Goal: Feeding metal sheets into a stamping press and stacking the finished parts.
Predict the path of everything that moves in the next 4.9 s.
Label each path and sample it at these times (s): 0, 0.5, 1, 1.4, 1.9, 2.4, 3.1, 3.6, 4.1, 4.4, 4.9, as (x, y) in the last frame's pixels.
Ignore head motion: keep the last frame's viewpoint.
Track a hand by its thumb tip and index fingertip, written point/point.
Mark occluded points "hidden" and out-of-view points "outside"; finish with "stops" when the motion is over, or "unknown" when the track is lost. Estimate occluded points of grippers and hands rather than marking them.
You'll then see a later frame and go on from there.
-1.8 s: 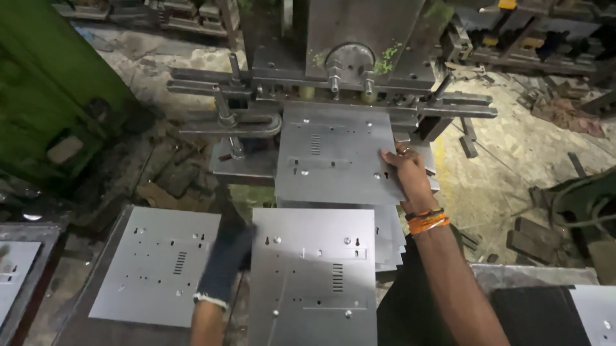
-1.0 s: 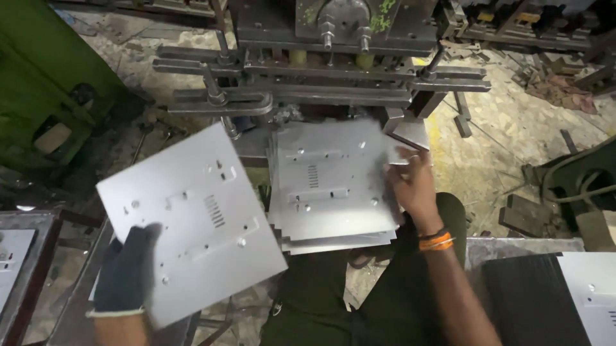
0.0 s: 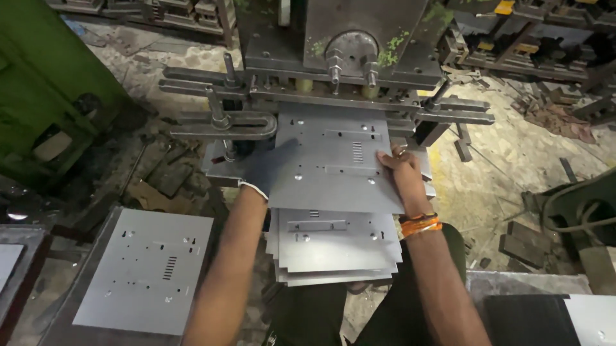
perforated silver metal sheet: (334, 156) (333, 157) (332, 160) (343, 241) (341, 166) (339, 156) (338, 161) (328, 193) stops
left hand: (274, 136)/(291, 138) (283, 150)/(292, 145) (289, 143)/(302, 144) (282, 188)/(309, 182) (298, 174)/(303, 162) (291, 146)/(297, 145) (191, 195)/(198, 201) (113, 263)/(105, 282) (117, 261)/(88, 284) (126, 260)/(87, 283) (131, 263)/(85, 275)
right hand: (381, 154)/(384, 158) (378, 155)/(382, 148) (361, 158)/(377, 157) (332, 199)/(331, 147) (387, 162)/(383, 153) (384, 150)/(381, 147) (388, 158)/(390, 160) (218, 263)/(216, 249) (156, 319)/(153, 307) (105, 330)/(132, 292) (161, 309)/(164, 298)

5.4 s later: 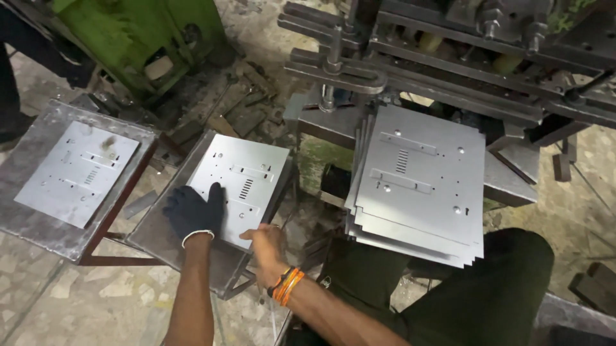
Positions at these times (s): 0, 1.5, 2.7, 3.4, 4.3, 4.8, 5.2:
perforated silver metal sheet: (236, 187) (457, 173) (449, 133) (448, 131) (459, 205) (456, 140) (444, 134)
left hand: (218, 188)/(179, 187) (413, 180)/(415, 168) (399, 130)/(401, 132) (390, 123)/(395, 124) (442, 205)/(449, 185) (420, 122)/(427, 119) (395, 105)/(397, 101)
right hand: (245, 238)/(257, 231) (499, 233)/(495, 224) (499, 170)/(495, 154) (504, 168)/(503, 145) (441, 180)/(459, 144) (520, 159)/(510, 146) (507, 148)/(502, 140)

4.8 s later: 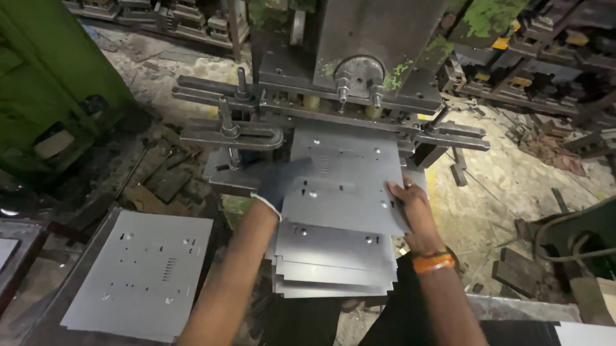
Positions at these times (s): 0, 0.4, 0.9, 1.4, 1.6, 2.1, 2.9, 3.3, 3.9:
perforated silver metal sheet: (346, 176) (338, 171) (340, 172) (343, 175) (343, 204) (334, 212) stops
perforated silver metal sheet: (144, 272) (144, 272) (144, 272) (144, 272) (144, 272) (144, 272) (161, 264) (157, 265) (165, 262)
left hand: (311, 166)/(318, 162) (291, 153)/(294, 148) (234, 186)/(245, 188) (198, 191)/(221, 186) (170, 198)/(204, 182) (139, 213)/(162, 193) (97, 257)/(83, 267) (120, 275)/(82, 279) (106, 268)/(81, 280)
right hand: (391, 186)/(386, 175) (381, 178)/(378, 171) (384, 178)/(380, 172) (387, 180)/(389, 170) (386, 208)/(385, 193) (309, 221)/(319, 202) (205, 301)/(205, 292) (190, 307)/(190, 300) (208, 296)/(204, 291)

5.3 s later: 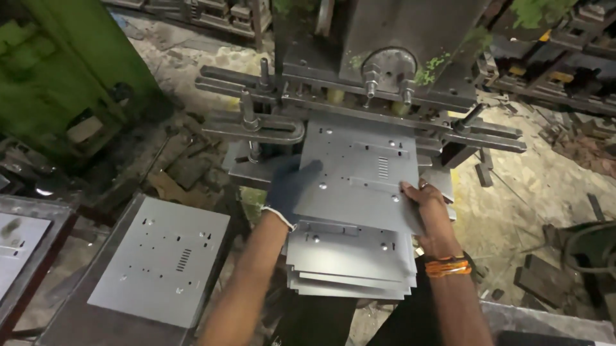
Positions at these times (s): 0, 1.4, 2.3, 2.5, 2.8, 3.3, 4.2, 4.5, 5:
perforated silver metal sheet: (359, 170) (345, 215) (364, 173) (363, 173) (361, 173) (361, 171) (350, 216) stops
perforated silver metal sheet: (162, 259) (162, 259) (162, 259) (162, 259) (162, 259) (162, 259) (162, 259) (162, 259) (176, 258)
left hand: (319, 165)/(322, 162) (289, 176)/(328, 176) (323, 155)/(331, 152) (322, 156)/(327, 155) (297, 150)/(310, 151) (301, 176)/(305, 171) (232, 186)/(242, 184) (190, 206)/(194, 199) (138, 249)/(112, 258)
right hand: (405, 185)/(404, 184) (383, 196)/(373, 159) (420, 183)/(420, 175) (418, 182)/(417, 173) (416, 183)/(413, 172) (416, 181)/(412, 174) (342, 215)/(345, 193) (216, 266)/(218, 243) (235, 280)/(235, 264)

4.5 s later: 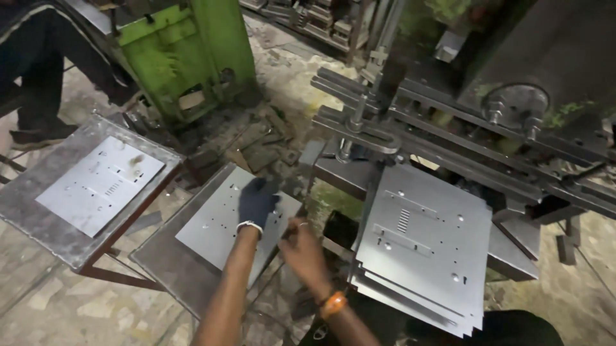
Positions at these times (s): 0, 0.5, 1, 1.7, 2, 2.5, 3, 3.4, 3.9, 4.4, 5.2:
perforated silver metal sheet: (227, 223) (239, 226) (238, 224) (243, 224) (244, 222) (251, 225) (248, 224) stops
left hand: (271, 183)/(274, 178) (216, 207)/(195, 208) (209, 211)/(189, 211) (229, 224)/(199, 219) (206, 205)/(193, 216) (206, 201)/(196, 219) (212, 207)/(198, 218) (209, 211)/(197, 222) (208, 207)/(196, 220) (207, 204)/(194, 218) (208, 200)/(193, 218)
right hand: (282, 241)/(289, 220) (280, 264)/(284, 250) (272, 264)/(271, 264) (267, 267)/(262, 267) (264, 267)/(261, 261) (270, 266)/(266, 266) (268, 266)/(270, 270) (270, 266)/(272, 251) (269, 259)/(267, 248) (276, 259)/(273, 248) (278, 259)/(278, 257)

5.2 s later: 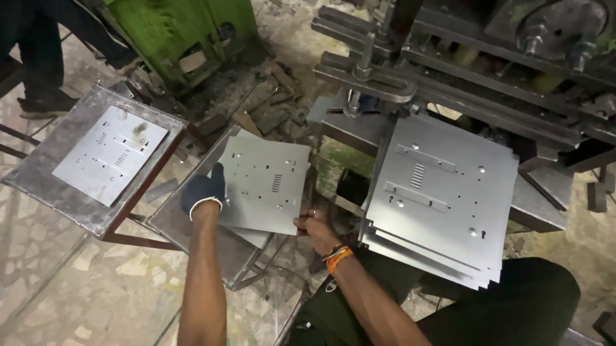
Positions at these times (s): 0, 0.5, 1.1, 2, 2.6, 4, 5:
perforated silver metal sheet: (261, 183) (257, 180) (365, 186) (473, 147) (473, 146) (475, 155) (458, 153)
left hand: (217, 164)/(204, 184) (208, 167)/(206, 174) (311, 182)/(314, 180) (429, 131)/(429, 130) (424, 128)/(423, 129) (433, 150)/(441, 135) (412, 135)/(417, 133)
right hand: (294, 219)/(294, 218) (291, 223)/(296, 213) (412, 216)/(435, 209) (530, 169)/(523, 161) (528, 167)/(522, 161) (539, 174)/(527, 170) (521, 165)/(518, 169)

